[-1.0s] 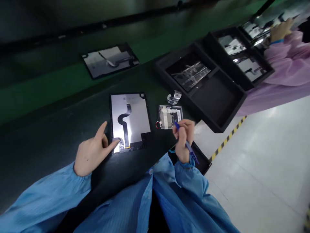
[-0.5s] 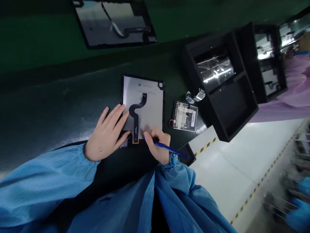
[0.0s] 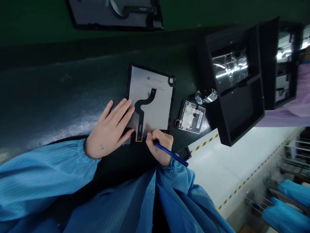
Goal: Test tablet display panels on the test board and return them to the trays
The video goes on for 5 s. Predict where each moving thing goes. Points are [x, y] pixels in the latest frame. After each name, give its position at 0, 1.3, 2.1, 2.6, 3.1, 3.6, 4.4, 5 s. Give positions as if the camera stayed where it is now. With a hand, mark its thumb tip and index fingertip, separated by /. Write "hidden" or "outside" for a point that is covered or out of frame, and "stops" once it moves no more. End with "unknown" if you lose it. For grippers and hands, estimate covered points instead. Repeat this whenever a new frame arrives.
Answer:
tablet display panel with flex cable: [150, 107] [156, 110] [151, 108] [152, 108] [153, 108] [149, 110] stops
blue pen: [170, 153] [189, 146] [189, 141] stops
test circuit board with red wire: [192, 117] [187, 136] [183, 135] [185, 135] [187, 132] stops
left hand: [132, 127]/[136, 108] [172, 132]/[174, 127] [167, 131]/[168, 129] [169, 131]/[167, 130] [170, 131]/[168, 128] stops
right hand: [149, 133]/[156, 144] [184, 130]/[182, 127] [184, 127]/[186, 128] [185, 128]/[186, 129] [188, 123]/[190, 125] [185, 125]/[188, 126] stops

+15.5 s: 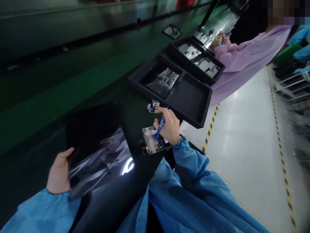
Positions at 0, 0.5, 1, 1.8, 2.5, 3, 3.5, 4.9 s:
tablet display panel with flex cable: [160, 80] [160, 80] [160, 80] [159, 77] [125, 3] [103, 135] [110, 138] [108, 138]
blue pen: [161, 124] [164, 124] [175, 133] [173, 136] [173, 136] [161, 147] [155, 148] [131, 126]
test circuit board with red wire: [156, 139] [156, 139] [156, 139] [160, 142] [157, 142] [153, 136] [151, 129] [151, 129]
right hand: [154, 121]/[152, 116] [159, 115]/[158, 107] [169, 123]/[168, 121] [168, 123]/[166, 126] [167, 123]/[166, 125] [149, 145]/[148, 137] [139, 137]/[137, 132] [112, 120]/[112, 121]

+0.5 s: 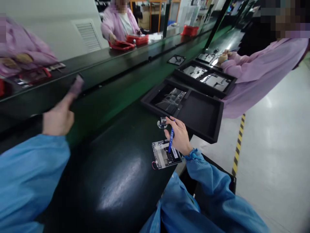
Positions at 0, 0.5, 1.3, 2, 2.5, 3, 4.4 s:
tablet display panel with flex cable: [169, 100] [169, 100] [166, 97] [137, 61] [119, 148] [124, 150] [122, 150]
blue pen: [171, 138] [183, 148] [182, 151] [182, 151] [169, 162] [161, 161] [141, 140]
test circuit board with red wire: [166, 153] [166, 153] [165, 157] [165, 157] [161, 151] [159, 143] [159, 143]
right hand: [166, 130]/[165, 123] [176, 137]/[175, 136] [175, 138]/[174, 140] [175, 138]/[174, 140] [157, 160]/[157, 151] [147, 150]/[145, 145] [126, 135]/[126, 136]

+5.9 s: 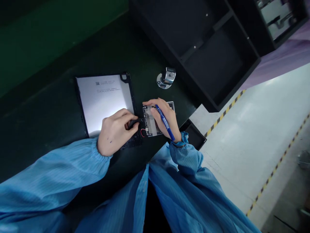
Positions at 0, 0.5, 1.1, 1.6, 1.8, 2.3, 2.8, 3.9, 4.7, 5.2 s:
tablet display panel with flex cable: [107, 110] [106, 110] [105, 109] [106, 109] [106, 110] [108, 113] [110, 115] [129, 114] [105, 116] [107, 118]
blue pen: [164, 122] [163, 122] [161, 122] [157, 122] [170, 120] [177, 122] [151, 126] [174, 119] [175, 120] [169, 120]
clear protective film: hidden hidden hidden hidden hidden hidden hidden [132, 124] [105, 116] [107, 118]
left hand: [136, 121]/[138, 120] [138, 121]/[139, 121] [137, 122]/[141, 119] [138, 121]/[140, 119] [139, 122]/[141, 119] [136, 122]/[137, 113] [71, 140]/[69, 121] [81, 108]/[103, 109] [77, 123]/[72, 114] [74, 116]/[92, 111]
right hand: [151, 107]/[144, 105] [150, 108]/[144, 105] [149, 111]/[145, 106] [142, 118]/[141, 106] [150, 111]/[153, 99] [168, 103]/[162, 97] [142, 142]/[136, 100] [151, 108]/[154, 72] [167, 108]/[164, 111] [165, 109]/[161, 111]

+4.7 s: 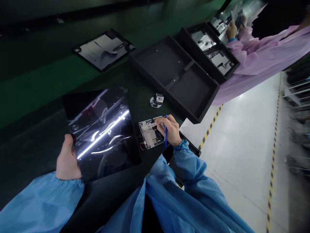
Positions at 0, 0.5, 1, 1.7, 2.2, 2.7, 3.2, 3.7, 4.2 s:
tablet display panel with flex cable: [104, 134] [107, 135] [114, 141] [118, 136] [123, 140] [126, 138] [125, 141] [126, 145] hidden
blue pen: [166, 132] [161, 133] [150, 147] [146, 149] [162, 122] [166, 160] [167, 155] [150, 119] [147, 103]
clear protective film: [104, 134] [107, 135] [114, 141] [118, 136] [122, 140] [117, 139] [115, 133] [103, 142] [63, 138]
left hand: [80, 141]/[73, 133] [79, 135]/[94, 129] unknown
right hand: [159, 123]/[157, 126] [157, 123]/[154, 125] [135, 144]/[144, 113] [135, 146]/[153, 116] [144, 105]/[149, 111] [144, 147]/[152, 146] [142, 138]/[151, 144] [125, 121]/[122, 97] [134, 93]/[123, 86]

